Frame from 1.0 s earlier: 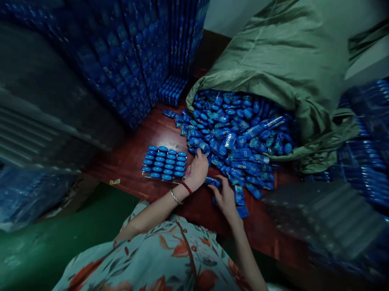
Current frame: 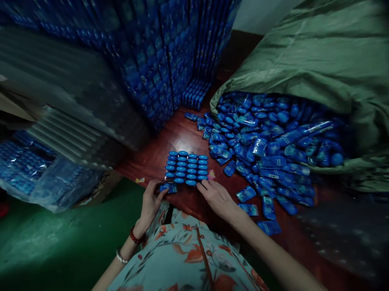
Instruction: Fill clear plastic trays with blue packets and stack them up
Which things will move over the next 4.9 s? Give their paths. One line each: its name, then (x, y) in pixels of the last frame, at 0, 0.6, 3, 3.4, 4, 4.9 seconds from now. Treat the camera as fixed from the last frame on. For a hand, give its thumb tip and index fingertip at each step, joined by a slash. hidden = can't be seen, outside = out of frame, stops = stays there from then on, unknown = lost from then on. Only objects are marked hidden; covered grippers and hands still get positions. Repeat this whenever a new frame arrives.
clear plastic tray of blue packets: (187, 169) (186, 168) (198, 79) stops
blue packet: (168, 188) (168, 177) hidden hidden hidden hidden
left hand: (167, 188)/(164, 183) (165, 186)/(174, 180) (194, 124)/(191, 119) (171, 183)/(172, 178) (206, 201)/(213, 198) (216, 200)/(222, 186)
right hand: (208, 189)/(197, 186) (207, 186)/(198, 186) (215, 117)/(207, 112) (372, 251)/outside (349, 272)/(340, 260) outside

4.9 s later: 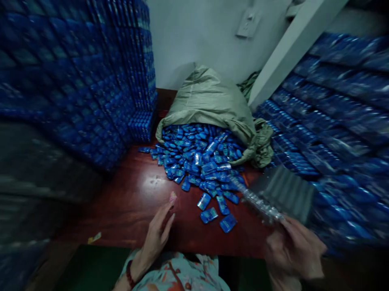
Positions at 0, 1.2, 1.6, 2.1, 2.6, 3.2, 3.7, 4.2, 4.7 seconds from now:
clear plastic tray: (258, 202) (152, 206) stops
blue packet: hidden hidden hidden (146, 164) (131, 197) (152, 194) (153, 194) (150, 197) (150, 197)
blue packet: hidden hidden hidden (156, 159) (167, 191) (164, 187) (161, 192) (160, 195) (160, 195)
blue packet: hidden hidden hidden hidden (146, 182) (146, 182) (146, 182) (148, 180) (128, 209)
blue packet: hidden hidden hidden hidden (156, 177) (156, 177) (156, 177) (155, 177) (179, 190)
left hand: (171, 218)/(173, 203) (148, 154)/(146, 146) (148, 171)/(145, 163) (148, 168)/(148, 161) (136, 193)/(132, 189) (145, 201)/(152, 194) (153, 198)/(158, 196) (151, 185)/(145, 179) (128, 211)/(128, 206)
right hand: (270, 220)/(269, 214) (158, 179)/(154, 172) (164, 161)/(159, 159) (157, 166)/(156, 160) (167, 193)/(167, 182) (165, 189)/(165, 190) (165, 195)/(164, 194) (154, 176)/(154, 169) (180, 188)/(177, 183)

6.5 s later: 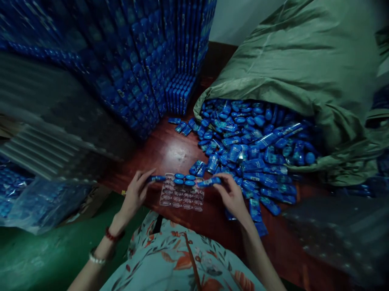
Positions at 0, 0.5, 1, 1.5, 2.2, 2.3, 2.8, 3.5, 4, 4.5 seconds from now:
blue packet: (157, 179) (177, 189) (178, 189) (175, 180) stops
blue packet: (210, 182) (189, 190) (188, 192) (186, 183) stops
blue packet: hidden (191, 165) (191, 165) (191, 160) (157, 193) (157, 194) (172, 187) stops
blue packet: hidden (201, 169) (201, 169) (201, 161) (195, 200) (191, 203) (185, 191) stops
blue packet: hidden hidden hidden hidden hidden hidden hidden hidden (216, 166) (191, 194)
blue packet: hidden hidden hidden hidden hidden hidden hidden (218, 175) (221, 186) (218, 198)
left hand: (152, 180)/(156, 170) (170, 195)/(179, 189) (174, 194)/(184, 189) (190, 164)/(195, 159) (153, 197)/(153, 187) (154, 198)/(156, 190) (164, 194)/(175, 187) (195, 188)/(196, 183) (214, 168)/(214, 152) (195, 199)/(191, 188)
right hand: (213, 181)/(211, 175) (194, 194)/(186, 191) (202, 194)/(192, 184) (201, 165)/(197, 158) (200, 206)/(198, 198) (195, 208)/(194, 200) (193, 196)/(182, 189) (218, 181)/(225, 176) (221, 191)/(224, 186) (219, 204)/(218, 193)

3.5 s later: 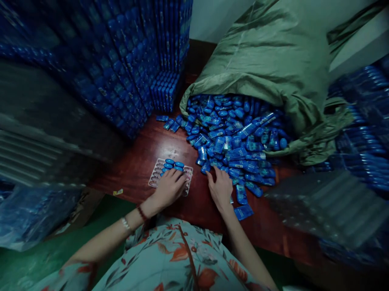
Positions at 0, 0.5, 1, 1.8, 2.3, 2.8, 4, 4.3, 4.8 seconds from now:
blue packet: hidden (203, 159) (179, 185) (160, 184) (163, 186) stops
blue packet: (206, 167) (209, 177) (207, 188) (171, 186) (174, 188) stops
blue packet: hidden hidden (188, 160) (188, 160) (188, 160) (188, 157) (163, 196) (164, 194) (163, 191)
blue packet: hidden hidden (197, 171) (197, 171) (197, 171) (201, 177) (175, 193) stops
left hand: (185, 181)/(186, 177) (203, 161)/(201, 147) (184, 190)/(181, 181) (158, 191)/(165, 187) (161, 175)/(169, 167) (185, 156)/(190, 155) (157, 202)/(166, 195) (160, 202)/(168, 196) (176, 158)/(177, 160)
right hand: (207, 173)/(212, 168) (210, 182)/(212, 177) (208, 193)/(207, 184) (181, 189)/(172, 186) (190, 184)/(181, 177) (205, 179)/(204, 174) (182, 196)/(173, 197) (178, 199)/(170, 196) (202, 169)/(205, 165)

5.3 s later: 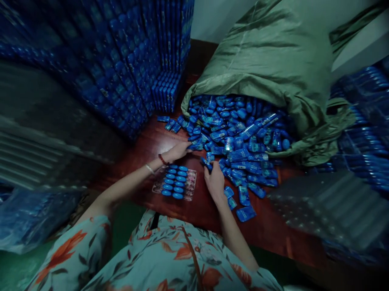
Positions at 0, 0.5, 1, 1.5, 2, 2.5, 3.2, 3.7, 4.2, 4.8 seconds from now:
blue packet: (193, 147) (142, 169) (156, 163) (161, 165) (163, 163) (162, 163) stops
blue packet: (207, 163) (200, 172) (194, 170) (192, 170) (192, 168) stops
blue packet: hidden hidden hidden hidden hidden (194, 134) (145, 170) (145, 171) (158, 170) (159, 168)
blue packet: hidden hidden hidden hidden hidden (203, 139) (191, 174) (192, 172) stops
left hand: (191, 150)/(194, 149) (147, 175)/(145, 167) (154, 165)/(155, 162) (159, 168)/(166, 165) (161, 167)/(166, 166) (190, 137)/(197, 135) (144, 170)/(142, 168) (147, 174)/(146, 170) (157, 179)/(165, 176) (155, 177)/(165, 167)
right hand: (206, 167)/(209, 162) (199, 175)/(198, 171) (195, 172)/(196, 170) (198, 172)/(194, 167) (194, 170)/(193, 165) (201, 145)/(199, 137) (195, 179)/(191, 172) (196, 175)/(191, 172) (196, 174)/(189, 174) (199, 177)/(193, 167)

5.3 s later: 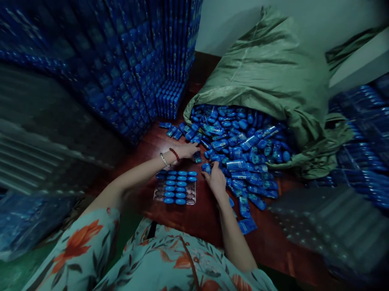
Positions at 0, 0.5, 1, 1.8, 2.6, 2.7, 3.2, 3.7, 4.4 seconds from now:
blue packet: (197, 156) (162, 154) (156, 187) hidden (158, 177) (158, 177) (158, 177) (158, 177) hidden
blue packet: (207, 168) (201, 189) (191, 184) stops
blue packet: hidden hidden hidden hidden hidden (174, 153) (153, 185) (155, 183) hidden
blue packet: hidden hidden hidden (214, 164) (219, 174) (217, 180) (193, 188) (186, 186) hidden
left hand: (193, 156)/(199, 152) (161, 155)/(160, 153) (148, 191)/(152, 186) (166, 180)/(173, 173) unknown
right hand: (204, 171)/(210, 164) (203, 191)/(205, 185) (195, 188)/(188, 188) (219, 170)/(218, 161) (223, 170)/(221, 168) (219, 179)/(219, 175) (200, 193)/(193, 185) (189, 189)/(185, 188) (189, 181)/(185, 176)

